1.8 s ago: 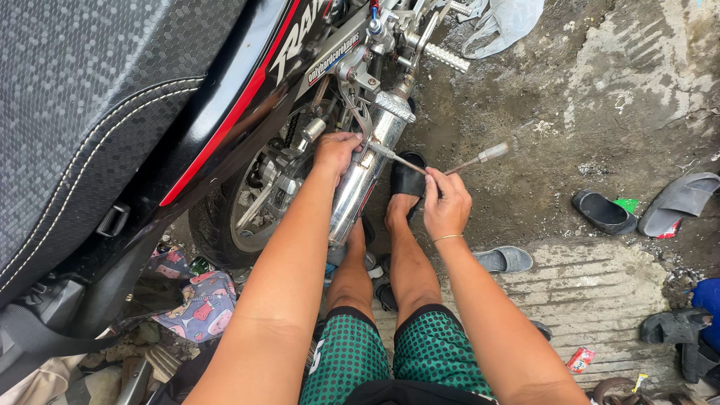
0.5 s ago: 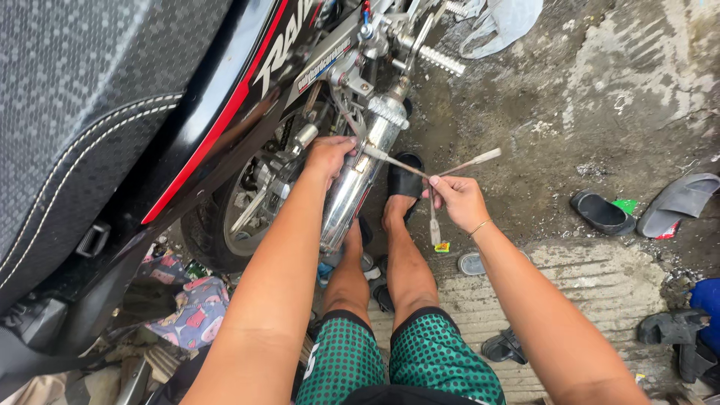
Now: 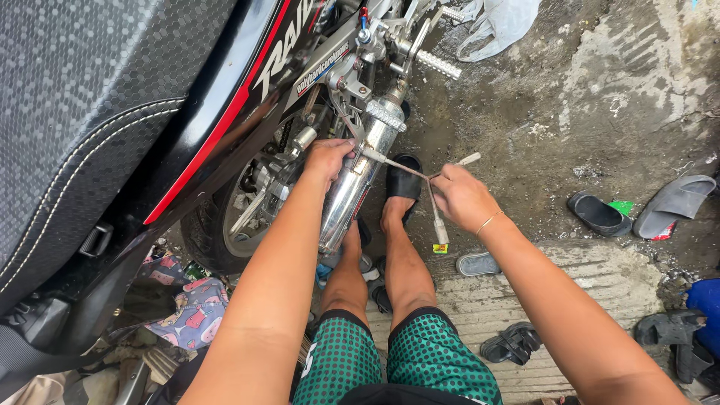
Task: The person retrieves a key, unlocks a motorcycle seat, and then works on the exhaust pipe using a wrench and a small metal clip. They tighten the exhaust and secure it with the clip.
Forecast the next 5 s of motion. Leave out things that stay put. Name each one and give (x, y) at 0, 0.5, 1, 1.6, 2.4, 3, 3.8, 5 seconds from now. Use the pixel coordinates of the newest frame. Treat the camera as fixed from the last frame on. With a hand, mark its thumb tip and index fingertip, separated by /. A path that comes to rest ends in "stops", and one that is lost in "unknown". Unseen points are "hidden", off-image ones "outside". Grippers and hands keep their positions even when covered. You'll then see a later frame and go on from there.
right hand: (435, 197)/(434, 187) (431, 177)/(428, 188) (431, 187)/(430, 196) (412, 186)/(411, 174) (427, 178)/(422, 182) (429, 167)/(431, 190) (424, 203)/(433, 187) (415, 189)/(410, 172)

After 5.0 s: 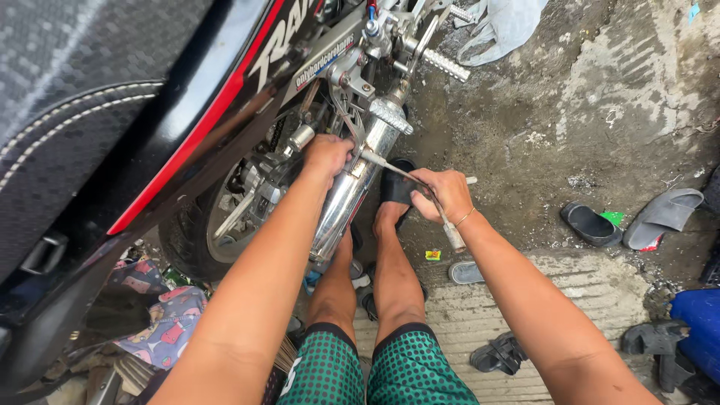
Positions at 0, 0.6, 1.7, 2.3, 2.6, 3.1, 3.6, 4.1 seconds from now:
left hand: (353, 144)/(350, 152) (350, 146)/(348, 154) (354, 137)/(350, 146) (356, 139)/(352, 148) (355, 137)/(352, 149) (329, 167)/(326, 163) (353, 164)/(358, 146) (360, 170)/(360, 144)
right hand: (415, 194)/(410, 176) (425, 173)/(419, 183) (433, 162)/(421, 174) (434, 161)/(422, 172) (432, 164)/(422, 170) (423, 185)/(428, 178) (418, 176)/(429, 179) (406, 173)/(444, 177)

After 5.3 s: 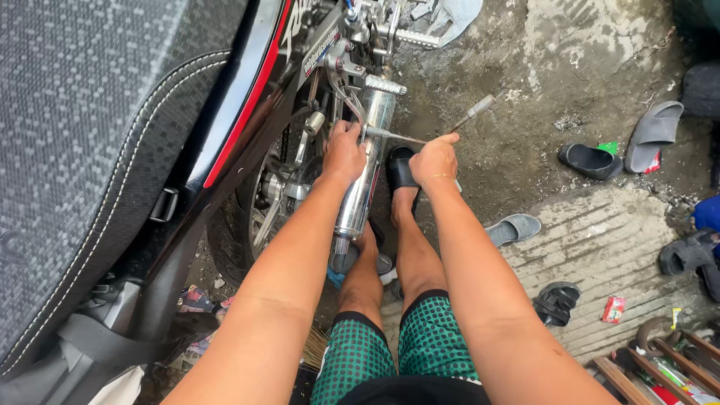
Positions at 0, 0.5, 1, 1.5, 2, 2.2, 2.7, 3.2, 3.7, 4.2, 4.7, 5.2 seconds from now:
Y-shaped metal socket wrench: (436, 143) (430, 144) (466, 165) (481, 157) (464, 166) (458, 172) (393, 280) outside outside outside outside hidden
left hand: (364, 149)/(361, 131) (371, 177)/(342, 145) (370, 220)/(328, 199) (374, 223)/(330, 203) (373, 220)/(323, 190) (387, 205)/(343, 182) (331, 304)/(328, 288) outside outside outside outside outside
right hand: (423, 154)/(457, 139) (427, 142)/(425, 145) (469, 160)/(463, 170) (476, 155)/(476, 168) (460, 162)/(462, 175) (457, 178)/(456, 182) (406, 280)/(415, 268) outside outside outside (96, 396)/(107, 338) (166, 315)/(163, 268)

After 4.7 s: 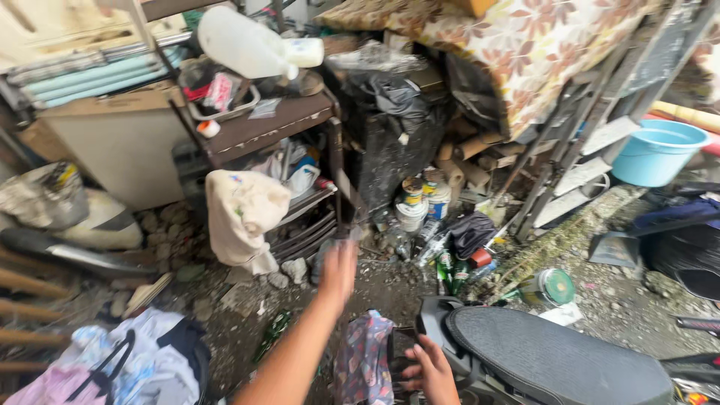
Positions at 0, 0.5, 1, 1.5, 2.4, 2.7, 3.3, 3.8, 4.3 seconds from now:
left hand: (349, 242)/(356, 255) (390, 189)/(388, 202) (411, 354)/(414, 357) outside outside outside outside outside outside
right hand: (419, 345)/(423, 336) (449, 373)/(454, 361) outside/(459, 404) outside outside outside outside outside outside

